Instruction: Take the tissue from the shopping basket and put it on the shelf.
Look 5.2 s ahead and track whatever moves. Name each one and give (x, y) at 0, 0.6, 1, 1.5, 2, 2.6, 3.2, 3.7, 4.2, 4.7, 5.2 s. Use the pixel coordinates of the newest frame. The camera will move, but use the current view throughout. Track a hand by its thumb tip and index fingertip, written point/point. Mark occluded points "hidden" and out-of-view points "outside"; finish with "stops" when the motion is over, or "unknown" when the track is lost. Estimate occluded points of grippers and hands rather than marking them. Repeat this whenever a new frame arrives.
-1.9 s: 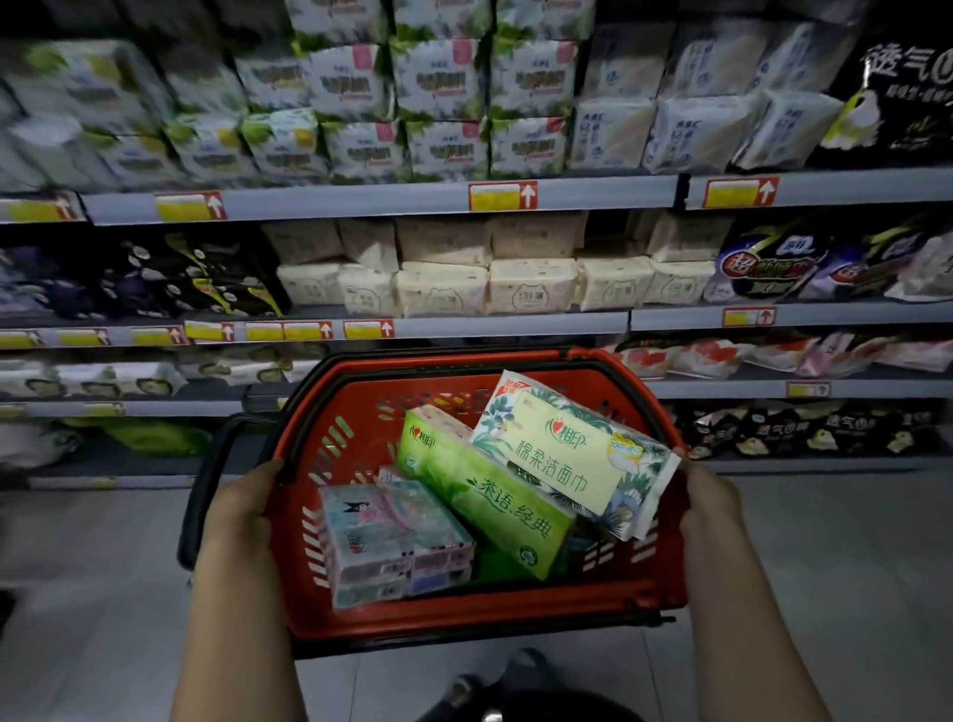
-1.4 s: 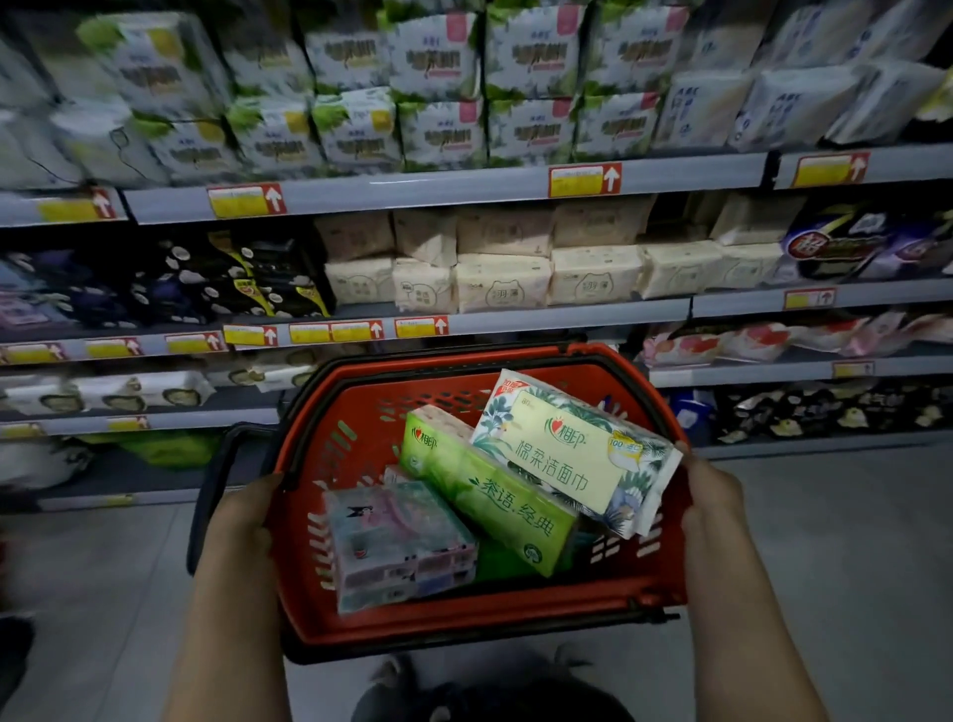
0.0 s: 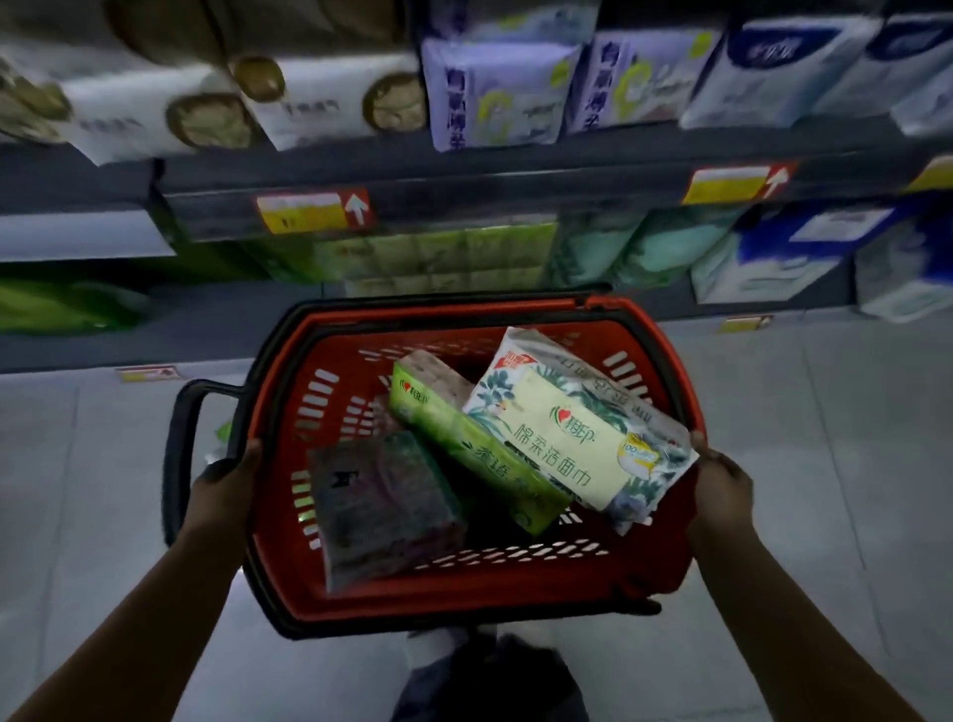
red shopping basket: (469, 464) (362, 411) (267, 422) (201, 424) (141, 434) outside stops
cream floral face towel pack: (578, 429) (578, 429) (578, 429) (578, 429) (578, 429) (434, 425) (374, 464) (194, 561) hidden hidden hidden
left hand: (259, 438)/(267, 458) (221, 434)/(223, 460) (191, 423)/(196, 437) (148, 429)/(156, 452) (145, 429)/(133, 443) (355, 379)/(364, 373) (212, 441)/(241, 439) outside unknown
right hand: (687, 432)/(677, 448) (587, 415)/(578, 421) (559, 432)/(547, 445) (521, 415)/(508, 429) (501, 447)/(506, 433) (427, 459)/(477, 436) (439, 447)/(437, 440) (200, 587)/(341, 472) unknown

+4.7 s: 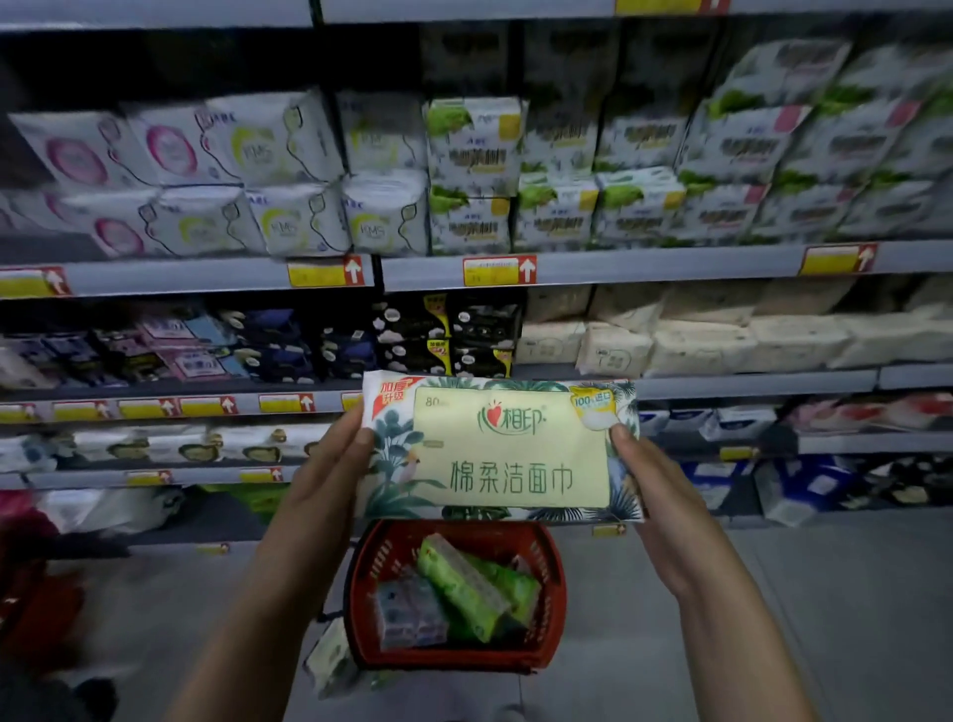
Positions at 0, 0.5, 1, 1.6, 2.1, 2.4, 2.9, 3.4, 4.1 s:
cream floral face towel pack: (502, 450) (532, 455) (582, 432) (534, 415) (320, 335) (179, 307) (52, 268) (65, 197) outside
left hand: (371, 426)/(391, 403) (390, 419)/(406, 390) (414, 415)/(416, 376) (365, 414)/(364, 369) (198, 326)/(209, 284) (63, 256)/(101, 272) (18, 273)/(36, 240) outside/(12, 188) outside
right hand: (606, 426)/(570, 414) (657, 414)/(610, 392) (712, 394)/(643, 375) (674, 360)/(604, 345) (474, 286)/(473, 290) (320, 249)/(356, 256) (154, 194)/(291, 233) (187, 137)/(261, 197) outside

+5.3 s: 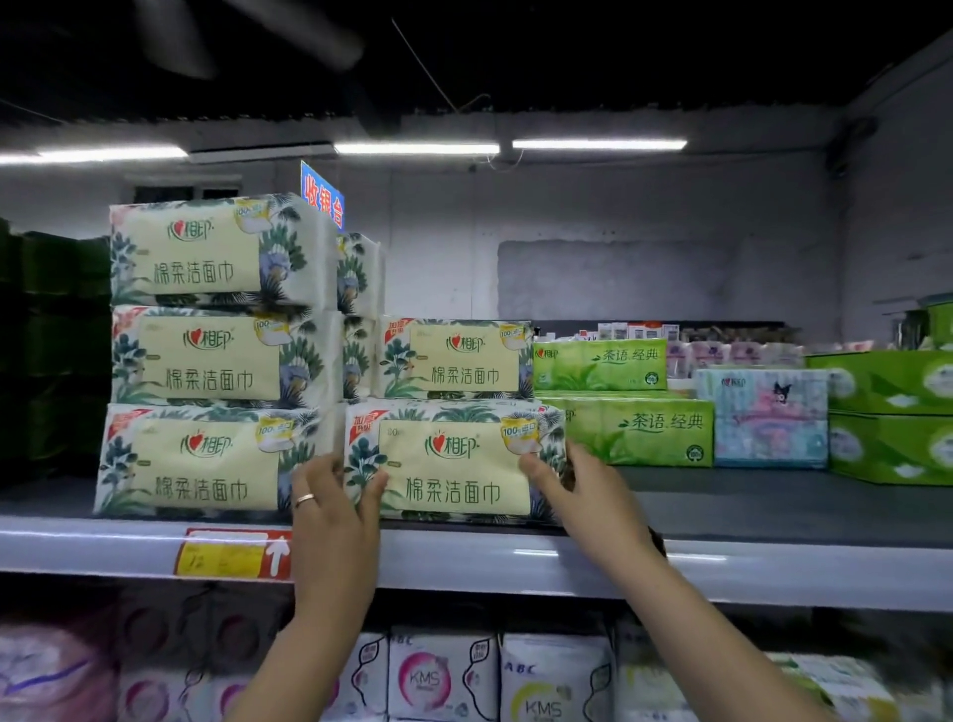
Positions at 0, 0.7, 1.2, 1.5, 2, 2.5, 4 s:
cream floral face towel pack: (454, 462) (437, 462) (439, 467) (438, 465) (434, 464) (429, 473) hidden
left hand: (380, 482)/(341, 462) (350, 486)/(353, 488) (345, 487)/(338, 473) (352, 484)/(337, 465) (368, 482)/(353, 475) (298, 605)/(299, 572) outside
right hand: (522, 452)/(542, 462) (528, 471)/(540, 430) (527, 471)/(560, 426) (532, 476)/(561, 423) (532, 482)/(550, 422) (542, 561)/(545, 525) outside

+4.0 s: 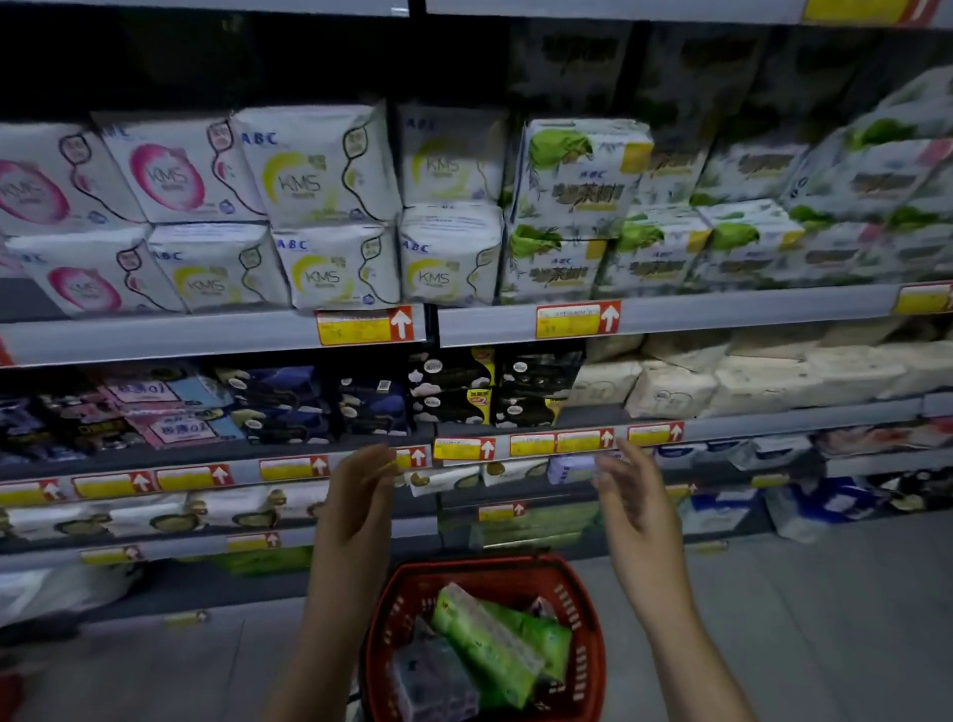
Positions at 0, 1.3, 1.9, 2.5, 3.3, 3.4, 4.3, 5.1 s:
long green tissue pack: (488, 643) (488, 643) (482, 632) (485, 633) (491, 625) (489, 625) (524, 583) (581, 499)
left hand: (392, 472)/(402, 451) (450, 620)/(455, 608) (441, 655)/(448, 641) (450, 668)/(454, 657) (442, 651)/(441, 638) (443, 641)/(438, 630) (409, 557)/(400, 542) (449, 508)/(439, 462)
right hand: (599, 478)/(609, 439) (545, 630)/(552, 609) (511, 680)/(532, 649) (518, 690)/(536, 658) (525, 639)/(535, 618) (531, 638)/(536, 617) (625, 579)/(601, 555) (763, 449)/(687, 427)

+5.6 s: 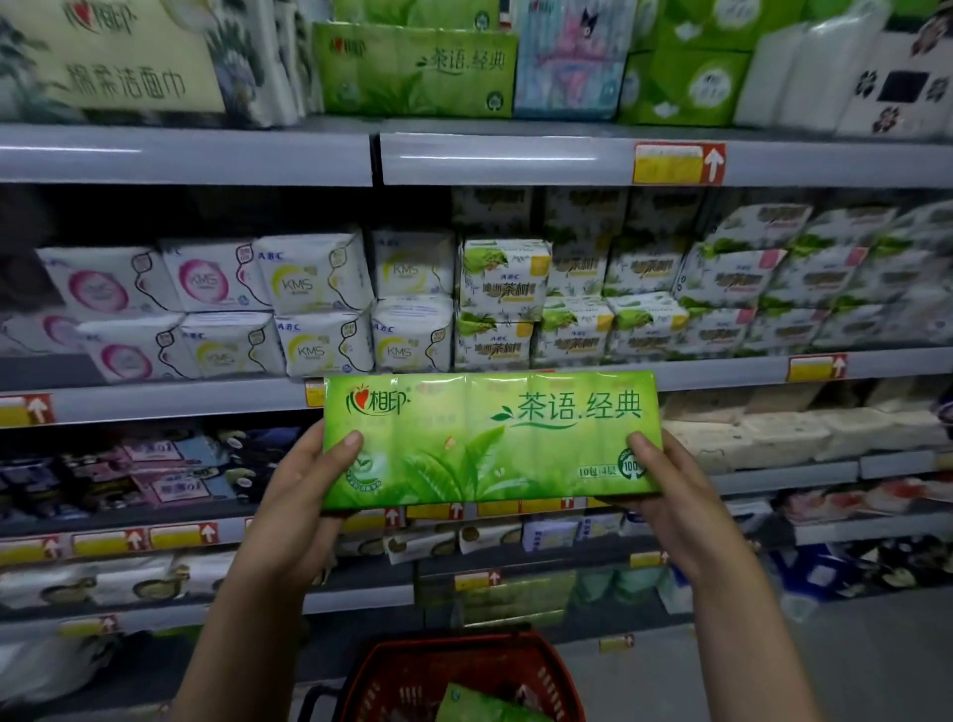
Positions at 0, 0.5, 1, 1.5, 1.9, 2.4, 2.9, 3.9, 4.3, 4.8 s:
long green tissue pack: (491, 439) (489, 414) (443, 401) (450, 315) (552, 233) (562, 104) outside (434, 51) (418, 67) (415, 68)
left hand: (367, 448)/(377, 410) (354, 425)/(361, 386) (291, 418)/(317, 373) (302, 322)/(321, 298) (407, 234)/(373, 219) (412, 93)/(367, 94) outside (368, 65)/(343, 41) (386, 69)/(338, 18) (373, 98)/(349, 65)
right hand: (635, 448)/(611, 414) (648, 444)/(628, 392) (604, 421)/(592, 371) (610, 329)/(596, 301) (729, 248)/(689, 223) (732, 130)/(689, 106) outside (530, 77)/(516, 51) (510, 102)/(499, 78) (490, 98)/(519, 65)

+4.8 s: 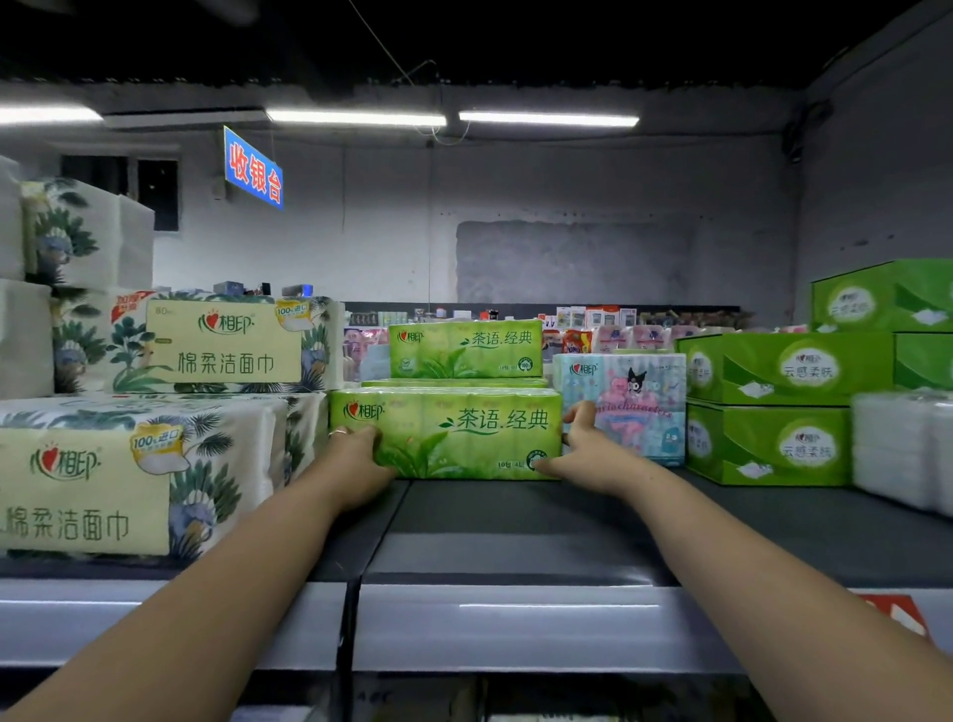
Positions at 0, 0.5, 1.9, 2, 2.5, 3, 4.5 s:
left hand: (395, 465)/(378, 427) (389, 443)/(379, 422) (301, 454)/(275, 378) (273, 442)/(256, 375) (231, 572)/(248, 500) outside outside
right hand: (530, 462)/(563, 424) (539, 452)/(550, 434) (519, 402)/(522, 344) (512, 387)/(512, 326) (609, 564)/(610, 487) outside outside

